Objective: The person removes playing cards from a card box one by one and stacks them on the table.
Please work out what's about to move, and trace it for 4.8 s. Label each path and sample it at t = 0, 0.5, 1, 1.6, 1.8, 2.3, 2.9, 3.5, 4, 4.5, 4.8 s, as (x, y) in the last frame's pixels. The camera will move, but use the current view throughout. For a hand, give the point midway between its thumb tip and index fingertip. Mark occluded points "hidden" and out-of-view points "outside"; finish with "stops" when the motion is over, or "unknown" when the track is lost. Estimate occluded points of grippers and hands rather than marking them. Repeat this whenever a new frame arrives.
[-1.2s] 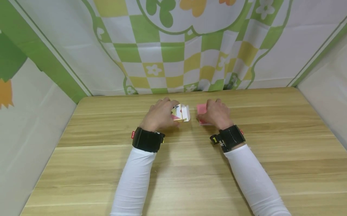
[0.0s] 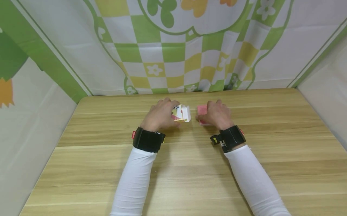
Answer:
red-backed playing card: hidden hidden hidden hidden (187, 112) (191, 113) (193, 113) (198, 114) (201, 105) (203, 108) (203, 109)
right hand: (197, 115) (192, 109) (184, 109) (181, 115) (182, 116) (192, 114) (184, 119) (194, 118) (197, 111) stops

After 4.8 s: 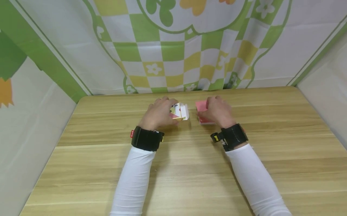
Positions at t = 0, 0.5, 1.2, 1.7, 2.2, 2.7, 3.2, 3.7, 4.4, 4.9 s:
right hand: (198, 112) (198, 112) (198, 113) (198, 113) (197, 113) (192, 109) (180, 112) (182, 115) (190, 110) (186, 118)

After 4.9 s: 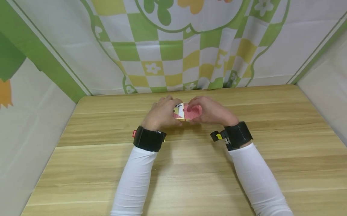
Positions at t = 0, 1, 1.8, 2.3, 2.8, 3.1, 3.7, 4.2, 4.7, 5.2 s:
red-backed playing card: (192, 112) (195, 112) (203, 99) (200, 105) (200, 107) (199, 108) stops
right hand: (185, 117) (193, 116) (197, 104) (197, 107) (197, 109) (197, 110) (197, 112) stops

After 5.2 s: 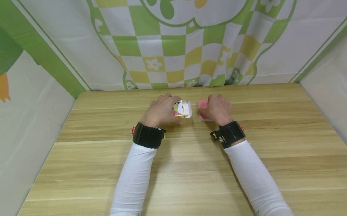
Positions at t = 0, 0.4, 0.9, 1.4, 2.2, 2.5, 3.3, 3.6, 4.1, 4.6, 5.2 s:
red-backed playing card: hidden hidden hidden hidden (189, 107) (191, 108) (194, 110) (195, 110) (202, 105) (206, 100) (204, 104)
right hand: (199, 110) (198, 110) (197, 108) (182, 106) (185, 111) (189, 110) (184, 114) (187, 113) (194, 108) (200, 102) (198, 104)

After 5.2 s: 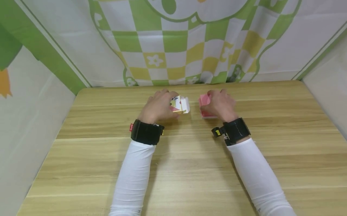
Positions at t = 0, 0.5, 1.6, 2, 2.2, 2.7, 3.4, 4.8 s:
red-backed playing card: (205, 101) (204, 103) (203, 104) (203, 104) (204, 104) (203, 104) (204, 104) (208, 111)

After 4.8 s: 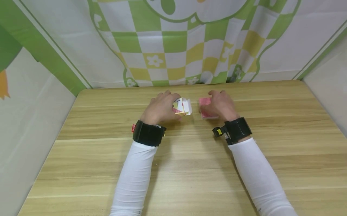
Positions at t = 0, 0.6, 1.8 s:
right hand: (199, 101) (184, 104) (190, 105)

